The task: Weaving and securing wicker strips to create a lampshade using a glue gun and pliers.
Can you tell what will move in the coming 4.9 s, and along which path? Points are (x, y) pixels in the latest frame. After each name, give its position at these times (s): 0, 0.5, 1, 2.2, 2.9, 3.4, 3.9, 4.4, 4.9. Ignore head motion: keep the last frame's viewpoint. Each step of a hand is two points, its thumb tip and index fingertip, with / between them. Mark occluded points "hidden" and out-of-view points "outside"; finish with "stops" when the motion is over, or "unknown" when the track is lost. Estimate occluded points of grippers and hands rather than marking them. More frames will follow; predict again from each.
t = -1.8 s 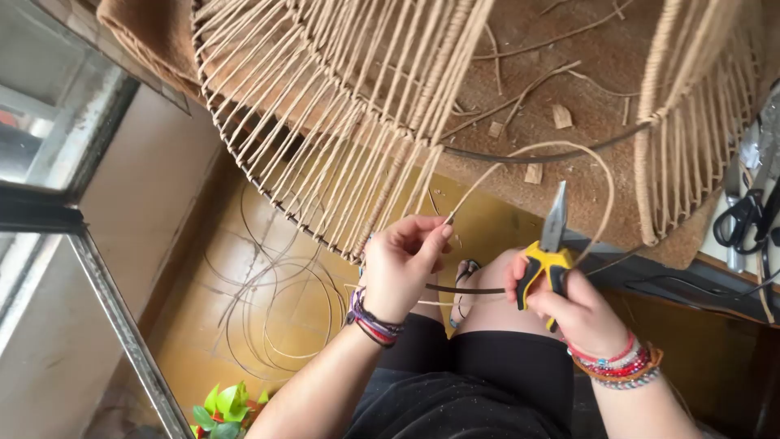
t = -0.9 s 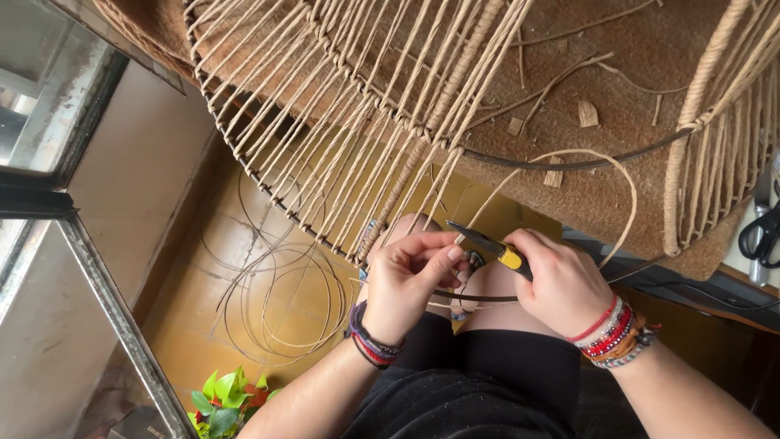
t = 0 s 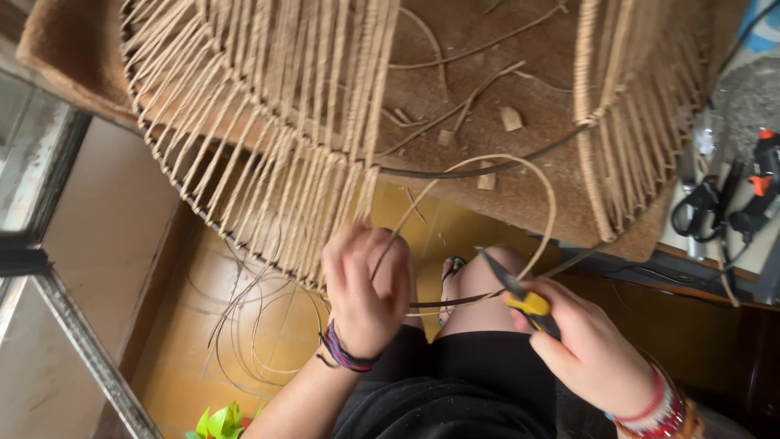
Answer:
yellow and black pliers: (522, 298) (634, 302) (771, 286) outside stops
black and orange glue gun: (765, 177) (765, 177) (765, 177) outside outside (724, 288) (687, 349) (640, 337) (640, 337)
long tan wicker cord: (439, 179) (448, 157) stops
small flat tan strip piece: (487, 180) (483, 167) hidden (719, 241) outside outside (552, 313) (544, 316) (551, 317)
left hand: (393, 260)/(395, 241) (466, 222)/(477, 198) (542, 263)/(531, 294) (699, 233)/(695, 236) outside (769, 368)/(729, 370) (541, 301)/(525, 317) stops
right hand: (541, 328)/(511, 307) (636, 335)/(610, 315) (752, 323)/(775, 273) (756, 190)/outside outside (712, 327)/(735, 295) (690, 373)/(652, 367) (651, 356)/(631, 353) (652, 357)/(653, 345)

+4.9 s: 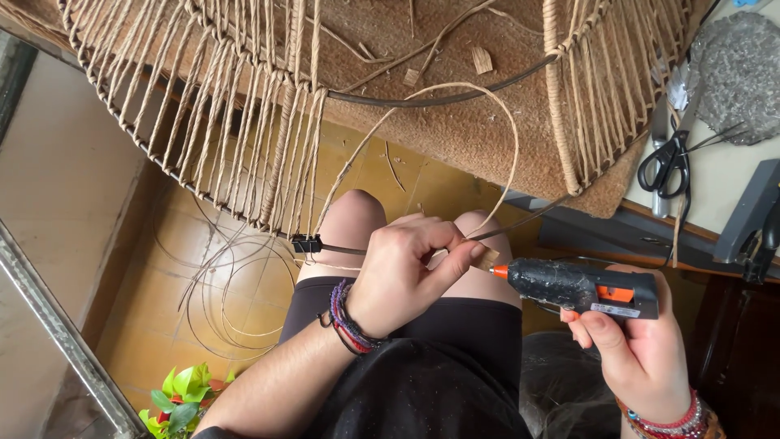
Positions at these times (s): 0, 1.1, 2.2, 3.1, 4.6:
black and orange glue gun: (580, 288) (589, 270) (766, 117) hidden hidden
long tan wicker cord: (397, 106) (397, 106) hidden (407, 121) (389, 122)
small flat tan strip piece: (485, 259) (494, 261) (581, 208) (310, 174) (339, 200)
left hand: (478, 249)/(470, 263) (494, 254)/(491, 265) (566, 194)/(562, 236) (307, 152)/(322, 170) (327, 192)/(344, 192)
right hand: (589, 306)/(592, 297) (595, 292)/(599, 284) (758, 132)/(726, 144) (340, 210)/(326, 228) (335, 221)/(334, 247)

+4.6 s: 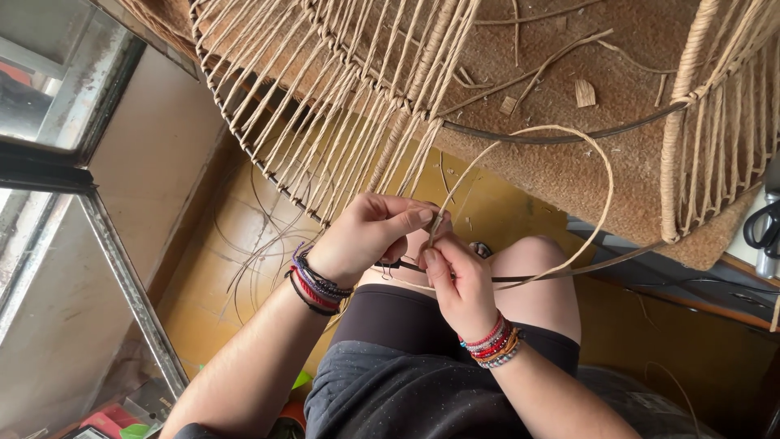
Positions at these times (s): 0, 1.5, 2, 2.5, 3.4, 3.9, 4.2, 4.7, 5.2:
black-handled scissors: (765, 224) (765, 224) (765, 224) (765, 224) (765, 224) (778, 216) outside (582, 383) (518, 333)
long tan wicker cord: (487, 149) (559, 233) (558, 255) (544, 234) (536, 164) (532, 160) (540, 191) (553, 217) (543, 223)
small flat tan strip piece: (435, 223) hidden hidden (478, 315) (459, 298) (469, 284) (482, 285) (479, 301) (481, 298)
left hand: (426, 215)/(439, 215) (460, 327)/(476, 307) (469, 345)/(445, 335) (470, 332)/(467, 316) (460, 319)/(446, 302) (475, 304)/(461, 292) (488, 307)/(471, 293) (486, 324)/(468, 303) (489, 324)/(473, 299)
right hand: (429, 244)/(423, 268) (509, 378)/(488, 374) (506, 394)/(489, 386) (503, 380)/(488, 379) (728, 267)/(730, 255) (753, 231)/outside outside (565, 414)/(553, 361) (520, 374)/(523, 343)

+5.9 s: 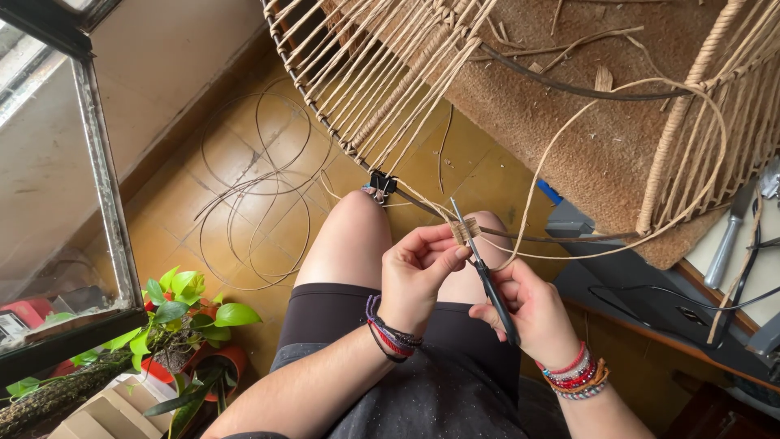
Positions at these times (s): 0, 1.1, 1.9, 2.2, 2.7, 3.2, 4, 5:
black and orange glue gun: outside outside outside outside outside (733, 263) (601, 231) (537, 216)
black-handled scissors: (484, 273) (650, 283) outside (760, 316) (759, 289) (749, 292) stops
long tan wicker cord: (536, 177) (552, 113) (552, 113) (552, 113) (552, 113) (552, 113) (553, 171) (556, 162)
small flat tan strip piece: (466, 229) hidden hidden hidden hidden hidden (452, 237) (449, 219)
left hand: (466, 252)/(458, 230) (638, 348)/(639, 309) outside outside (712, 321)/(718, 270) (603, 343)/(608, 281) (459, 250)/(449, 236) (451, 239)/(449, 217)
right hand: (469, 312)/(485, 285) (640, 325)/(660, 300) (773, 365)/outside (754, 337)/(769, 326) (754, 296)/(775, 288) (681, 295)/(737, 278) (592, 264)/(580, 254) (559, 245)/(566, 218)

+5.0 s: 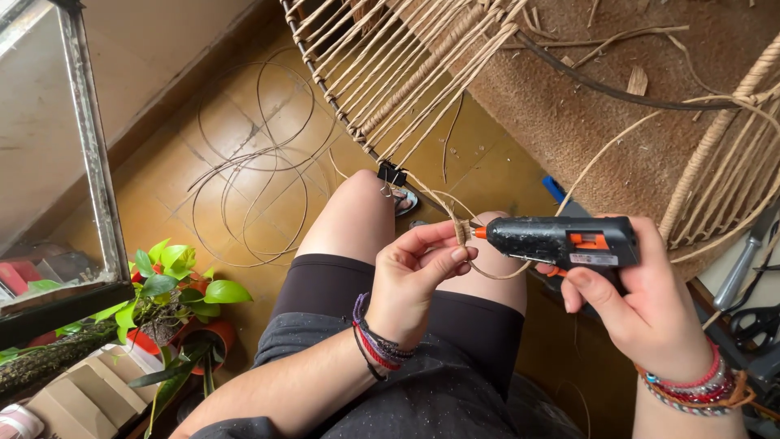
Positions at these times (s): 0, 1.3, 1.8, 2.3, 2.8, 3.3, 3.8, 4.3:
black and orange glue gun: (563, 243) (546, 234) (546, 234) (548, 239) (543, 235) (549, 242) (555, 245) (557, 241)
right hand: (580, 272)/(590, 243) (563, 261)/(578, 234) (557, 264)/(580, 229) (560, 273)/(580, 229) (553, 268)/(576, 220) (558, 275)/(578, 232) (564, 280)/(585, 234) (558, 274)/(582, 228)

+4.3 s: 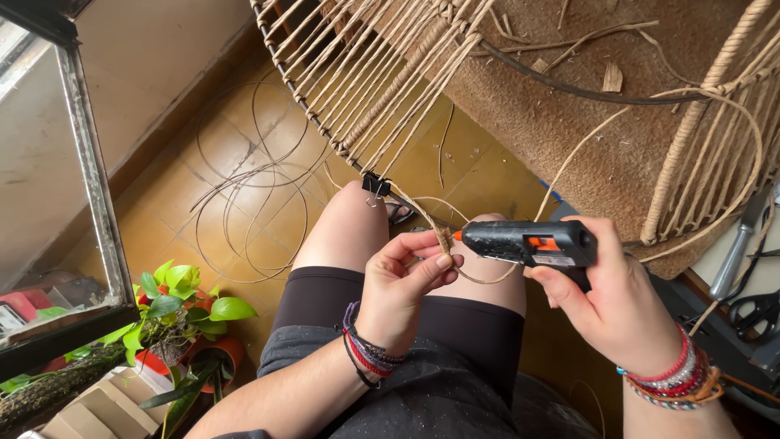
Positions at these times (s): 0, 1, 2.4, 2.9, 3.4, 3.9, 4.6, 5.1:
black and orange glue gun: (530, 244) outside outside hidden hidden hidden hidden hidden
long tan wicker cord: (561, 168) (558, 136) (555, 151) (565, 165) (562, 171) (561, 173) (559, 177) (566, 169)
left hand: (449, 261)/(443, 240) (550, 322)/(544, 286) (455, 262)/(464, 272) (441, 245)/(451, 235) (448, 246)/(468, 240) (442, 243)/(452, 243) (430, 257)/(444, 203) (453, 241)/(422, 278)
right hand: (543, 275)/(564, 228) outside (561, 309)/(549, 289) (470, 271)/(469, 276) (467, 272)/(466, 274) (465, 274)/(465, 277) (473, 276)/(473, 279) (471, 280)/(468, 283)

